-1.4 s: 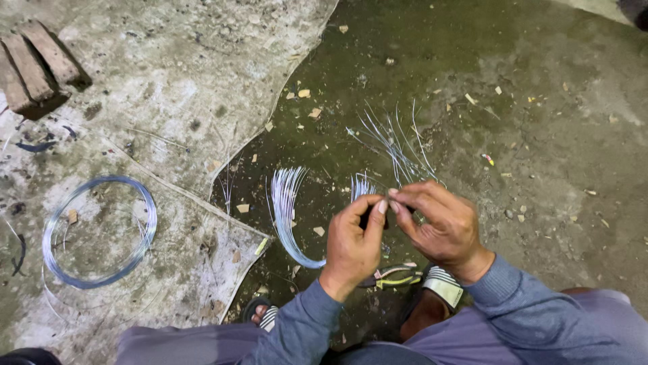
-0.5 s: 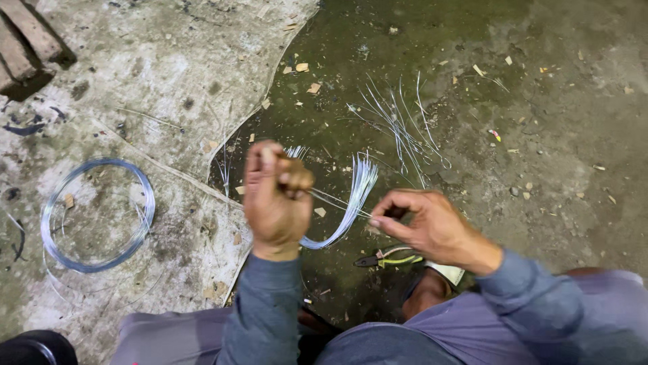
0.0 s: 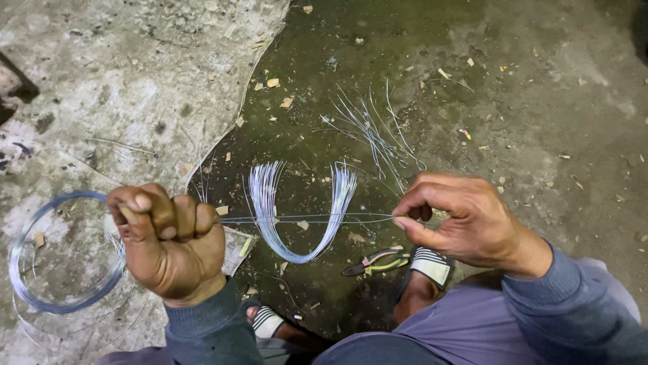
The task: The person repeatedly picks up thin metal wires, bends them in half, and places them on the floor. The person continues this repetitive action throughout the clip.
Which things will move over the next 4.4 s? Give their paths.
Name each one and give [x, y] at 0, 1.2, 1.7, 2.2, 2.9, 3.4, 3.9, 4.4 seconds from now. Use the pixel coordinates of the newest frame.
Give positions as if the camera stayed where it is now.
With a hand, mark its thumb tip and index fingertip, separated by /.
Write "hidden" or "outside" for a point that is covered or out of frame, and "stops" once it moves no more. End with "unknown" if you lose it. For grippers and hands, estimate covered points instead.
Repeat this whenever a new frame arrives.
thin metal wire: [273, 219] [340, 164] [315, 186] [313, 177] [339, 160] [321, 152] [306, 150] [379, 190]
left hand: [128, 217]/[146, 213] [355, 203]/[343, 193] [376, 204]/[381, 200] [370, 200]/[372, 198] [374, 211]/[368, 224] [374, 213]/[366, 215] [381, 220]/[375, 220] [382, 218]/[379, 237]
right hand: [397, 223]/[402, 215] [396, 185]/[398, 186] [387, 210]/[384, 211] [389, 201]/[384, 207] [388, 220]/[389, 212] [397, 213]/[387, 216] [396, 217]/[390, 220] [400, 239]/[393, 222]

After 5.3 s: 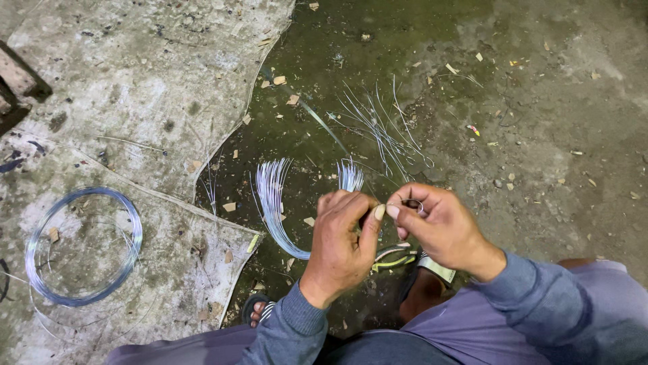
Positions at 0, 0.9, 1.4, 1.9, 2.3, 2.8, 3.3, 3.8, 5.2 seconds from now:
thin metal wire: [344, 152] [382, 208] [421, 195] [471, 102] [417, 130] hidden hidden hidden hidden
thin metal wire: hidden hidden hidden hidden hidden hidden [373, 181] [400, 210] [348, 201]
left hand: [380, 212]/[375, 213] [378, 212]/[375, 192] [359, 224]/[364, 216] [306, 243]/[307, 239] [306, 255]/[306, 256] [320, 251]/[317, 251] [349, 195]/[346, 183] [319, 181]/[264, 163] [326, 175]/[331, 165]
right hand: [392, 212]/[389, 213] [403, 208]/[403, 202] [477, 165]/[490, 174] [558, 93]/[558, 104] [457, 144]/[458, 127] [434, 178]/[430, 156] [394, 176]/[392, 180] [426, 152]/[423, 128] [365, 222]/[359, 207]

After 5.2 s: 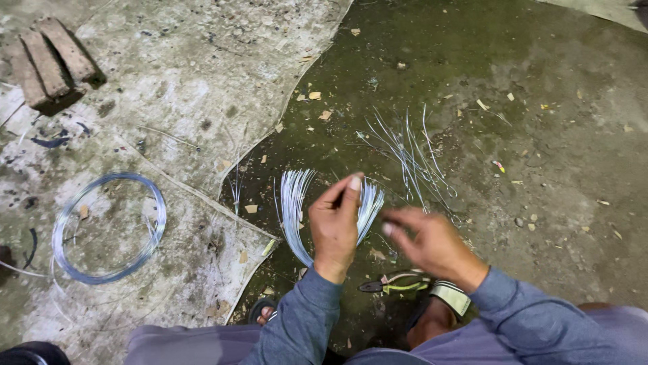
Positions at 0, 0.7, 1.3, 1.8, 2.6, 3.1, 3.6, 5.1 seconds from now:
thin metal wire: [373, 211] [409, 198] [406, 196] [385, 200] [340, 210] [319, 212] [324, 200] [351, 175]
left hand: [355, 183]/[361, 175] [404, 206]/[406, 200] [401, 204]/[402, 198] [371, 188]/[383, 187] [260, 167]/[274, 168] [193, 197]/[207, 196] [192, 183]/[208, 182] [404, 210]/[405, 208]
right hand: [386, 233]/[381, 218] [417, 198]/[417, 184] [412, 199]/[412, 184] [394, 214]/[391, 189] [400, 234]/[403, 226] [436, 230]/[440, 220] [435, 222]/[436, 216] [420, 216]/[416, 222]

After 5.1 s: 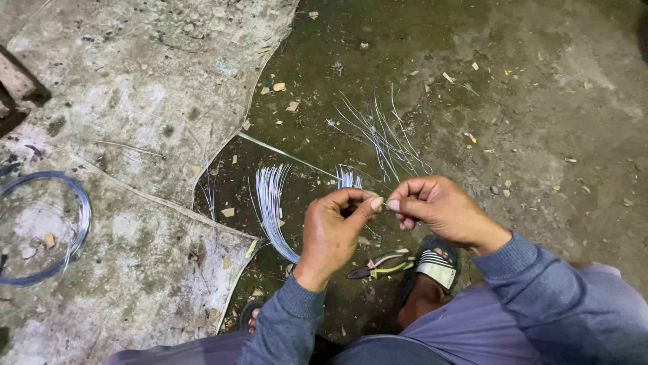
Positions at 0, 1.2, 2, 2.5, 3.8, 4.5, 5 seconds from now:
thin metal wire: [319, 170] [338, 172] [373, 187] [321, 161] [385, 208] [400, 214] [446, 183]
left hand: [376, 202]/[377, 198] [380, 211]/[373, 213] [387, 219]/[382, 234] [383, 215]/[379, 213] [380, 216]/[382, 194] [385, 227]/[391, 220] [364, 222]/[363, 214]
right hand: [393, 204]/[391, 210] [399, 210]/[393, 215] [399, 236]/[396, 223] [399, 214]/[394, 217] [405, 210]/[406, 205] [415, 204]/[424, 216] [532, 127]/[539, 148]

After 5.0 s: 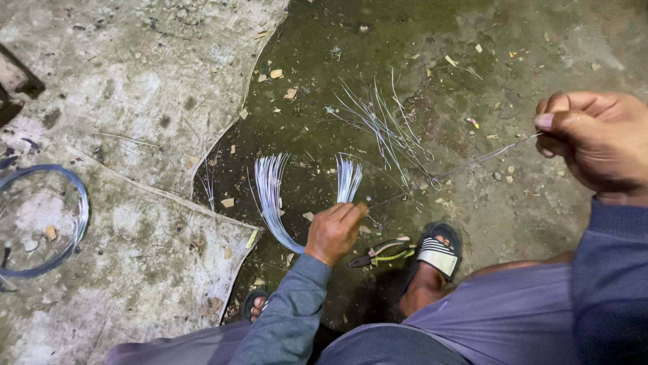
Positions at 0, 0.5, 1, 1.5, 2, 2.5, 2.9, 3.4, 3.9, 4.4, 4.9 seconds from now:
thin metal wire: [451, 172] [483, 73] [415, 116] hidden hidden hidden hidden hidden hidden hidden hidden
thin metal wire: hidden hidden hidden hidden hidden [367, 188] [404, 218] [398, 238] [337, 183] [342, 173] [344, 219]
left hand: [365, 212]/[365, 204] [316, 241]/[317, 240] [305, 252]/[306, 252] [306, 248]/[306, 250] [311, 236]/[310, 232] [355, 200]/[359, 194] [324, 192]/[306, 174] [232, 180]/[236, 157] [280, 171]/[285, 151] [251, 173]/[260, 160] [309, 178]/[312, 162]
right hand: [542, 113]/[549, 135] [622, 61]/[624, 81] [457, 132]/[458, 127] [428, 182]/[424, 155] [426, 185]/[423, 167] [381, 178]/[377, 167] [433, 147]/[425, 123] [433, 148]/[428, 120] [378, 209]/[359, 187] [393, 193]/[380, 164] [366, 234]/[355, 219]

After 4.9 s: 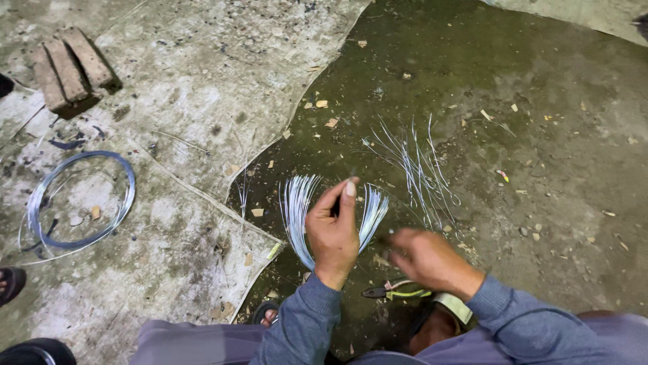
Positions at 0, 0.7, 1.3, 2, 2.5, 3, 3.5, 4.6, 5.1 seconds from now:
thin metal wire: [373, 235] [409, 201] [365, 227] [349, 216] [346, 216] [348, 217] [386, 177] [364, 183] [369, 187]
left hand: [351, 190]/[354, 178] [406, 217]/[406, 206] [344, 187]/[354, 179] [281, 180]/[290, 172] [237, 198]/[250, 197] [232, 200]/[247, 201] [339, 185]/[323, 186] [403, 211]/[405, 208] [409, 218]/[407, 220]
right hand: [389, 256]/[380, 240] [415, 205]/[416, 190] [377, 251]/[374, 231] [411, 245]/[416, 235] [438, 239]/[444, 229] [443, 240]/[448, 231] [434, 203]/[438, 208] [422, 219]/[417, 224] [419, 222]/[415, 224]

